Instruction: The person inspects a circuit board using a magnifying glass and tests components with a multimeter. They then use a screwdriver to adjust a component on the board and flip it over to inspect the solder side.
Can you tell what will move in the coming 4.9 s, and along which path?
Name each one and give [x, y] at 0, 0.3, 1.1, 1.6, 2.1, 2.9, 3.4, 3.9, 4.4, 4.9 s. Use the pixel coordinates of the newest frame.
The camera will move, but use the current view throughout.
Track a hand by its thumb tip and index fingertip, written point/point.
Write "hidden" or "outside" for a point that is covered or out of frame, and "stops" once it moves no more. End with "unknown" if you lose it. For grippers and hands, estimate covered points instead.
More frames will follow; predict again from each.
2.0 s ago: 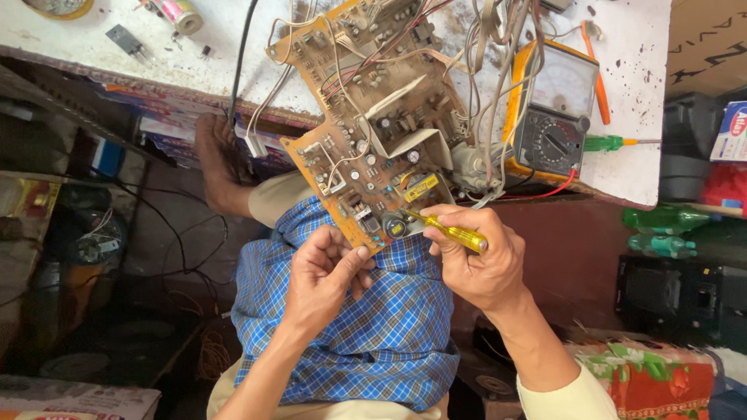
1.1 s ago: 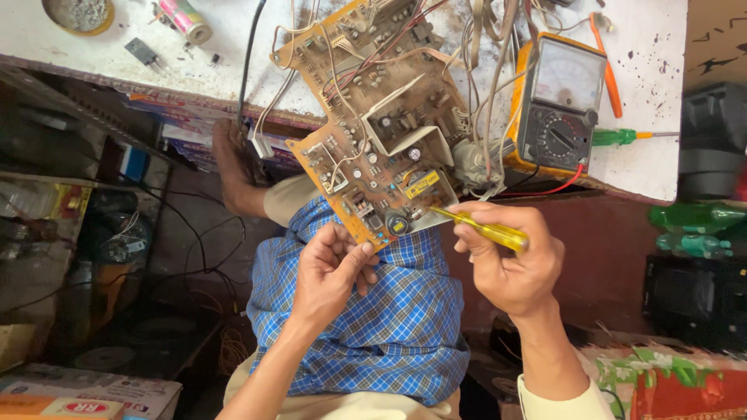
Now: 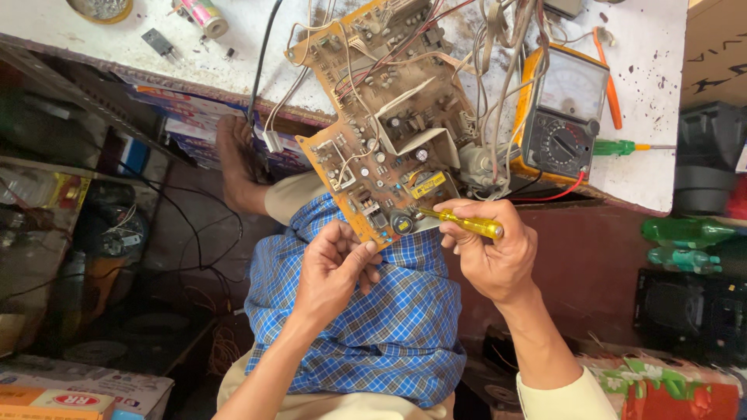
yellow translucent screwdriver: [463, 223] [462, 222] [467, 221] [468, 219] [466, 223] [470, 222] [474, 215] [477, 214] stops
right hand: [447, 219]/[464, 212] [446, 221]/[460, 211] [454, 218]/[466, 210] [455, 216]/[468, 207] [460, 218]/[469, 210] [463, 217]/[471, 209] [461, 213]/[473, 203] [469, 210]/[477, 201] stops

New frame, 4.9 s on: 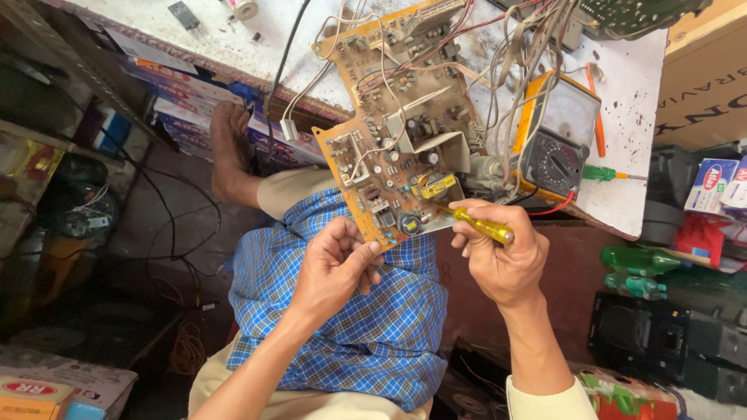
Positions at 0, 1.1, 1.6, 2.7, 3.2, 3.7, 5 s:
large circuit board, brown on one side and green on the other: [396, 119] [397, 118] [397, 117] [393, 101] [525, 116] [405, 112] [461, 103]
yellow translucent screwdriver: [475, 222] [479, 218] [476, 219] [568, 318] [526, 212] [485, 182] [519, 184]
left hand: [375, 244]/[368, 245] [377, 244]/[370, 245] [376, 242]/[370, 244] [424, 177]/[442, 143] [446, 183]/[476, 102] [330, 97]/[349, 66] [364, 76]/[361, 44]
right hand: [462, 219]/[476, 211] [467, 215]/[482, 210] [466, 216]/[479, 210] [568, 303]/[570, 298] [511, 205]/[520, 189] [477, 180]/[488, 154] [503, 172]/[510, 159]

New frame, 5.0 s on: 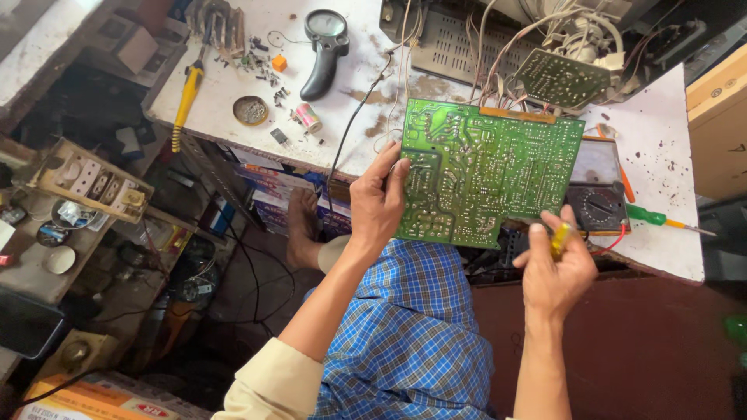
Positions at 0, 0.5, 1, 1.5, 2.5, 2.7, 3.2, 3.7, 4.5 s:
yellow translucent screwdriver: [559, 238] [593, 239] [542, 313] [519, 303] [477, 338] [465, 340] [446, 315] [447, 323] [489, 331]
small round yellow tin: [250, 111] [250, 111] [250, 111] [250, 111] [413, 300] [416, 305] [421, 308] stops
left hand: [404, 161]/[401, 139] [354, 230]/[346, 210] [251, 199]/[242, 186] [251, 128]/[224, 96] [425, 318]/[405, 286] [431, 320]/[411, 292] [435, 322]/[416, 300] stops
right hand: [541, 228]/[547, 216] [570, 228]/[595, 220] [593, 289]/[547, 288] [526, 272]/[501, 276] [466, 334]/[474, 314] [457, 336]/[459, 320] [452, 335]/[451, 319] [453, 340]/[449, 326] [485, 325]/[481, 318]

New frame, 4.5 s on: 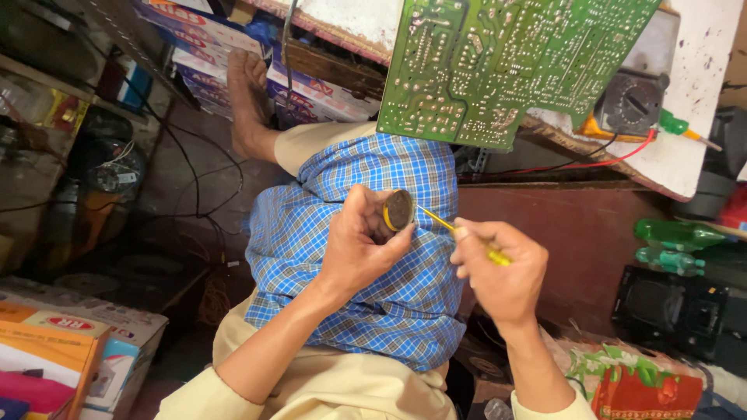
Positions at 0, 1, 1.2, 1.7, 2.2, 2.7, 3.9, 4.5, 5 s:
yellow translucent screwdriver: [467, 238] [431, 227] [429, 226] [452, 244] [450, 245] [480, 223] [475, 237] [497, 197] [476, 126]
small round yellow tin: [398, 211] [401, 209] [399, 210] [400, 210] [400, 211] [396, 208] outside stops
black magnifying glass: hidden hidden hidden hidden hidden hidden outside [332, 22] [442, 111]
left hand: [412, 226]/[392, 203] [416, 224]/[389, 209] [416, 223]/[386, 210] [416, 224]/[389, 209] [415, 224]/[388, 210] [410, 226]/[391, 197] outside [351, 122]/[343, 86] [425, 174]/[415, 148]
right hand: [463, 232]/[459, 224] [431, 243]/[435, 237] [431, 240]/[435, 234] [443, 240]/[449, 234] [447, 240]/[451, 237] [497, 219]/[482, 220] [484, 238]/[471, 223] [505, 206]/[500, 187] [481, 147]/[484, 126]

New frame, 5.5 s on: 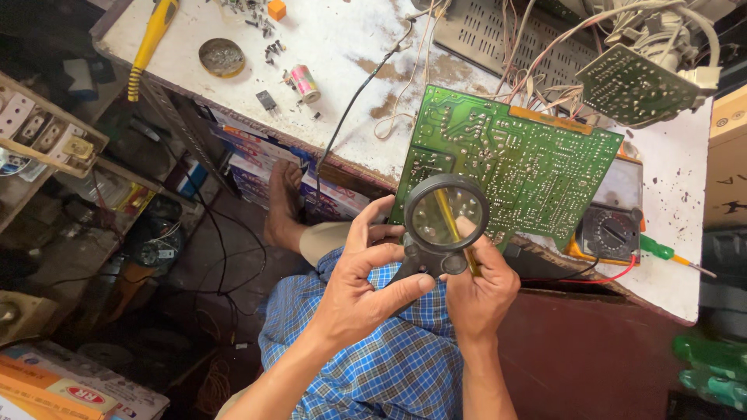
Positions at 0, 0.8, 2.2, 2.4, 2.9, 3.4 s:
yellow translucent screwdriver: [456, 233] hidden [433, 217] [439, 218] [457, 246] [404, 154]
black magnifying glass: [440, 240] [444, 244] [441, 252] [440, 253] [440, 255] [330, 230]
left hand: [428, 290]/[425, 260] [430, 294]/[425, 263] [426, 303]/[422, 270] [426, 303]/[420, 270] [426, 305]/[424, 270] [341, 267]/[342, 248]
right hand: [455, 243]/[464, 216] [438, 236]/[450, 202] [433, 254]/[442, 221] [435, 258]/[451, 223] [445, 260]/[462, 224] [401, 170]/[414, 152]

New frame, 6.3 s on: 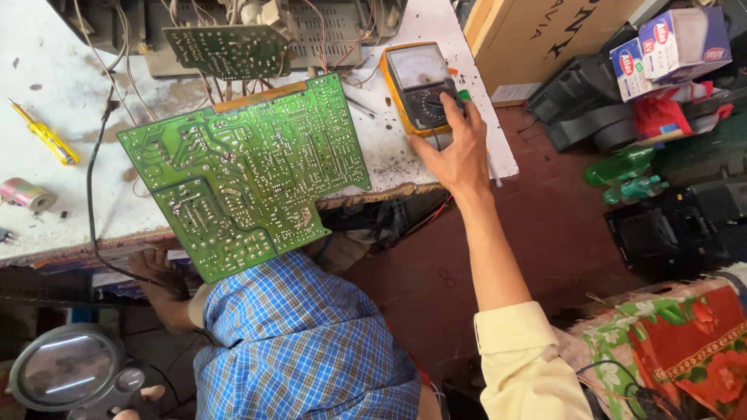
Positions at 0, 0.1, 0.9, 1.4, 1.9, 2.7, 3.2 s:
black magnifying glass: [84, 385] [80, 385] outside outside [152, 357] [189, 337] [186, 339]
yellow soldering iron: outside outside outside outside [480, 244] [499, 215] [494, 210]
left hand: [149, 391]/[145, 375] [149, 390]/[145, 372] outside outside [181, 372]/[183, 352] [220, 365]/[214, 347] [217, 368]/[211, 348]
right hand: [409, 139]/[444, 91] [415, 138]/[450, 92] [46, 260]/outside outside [522, 258]/[490, 230] [501, 207]/[504, 223] [496, 200]/[500, 217]

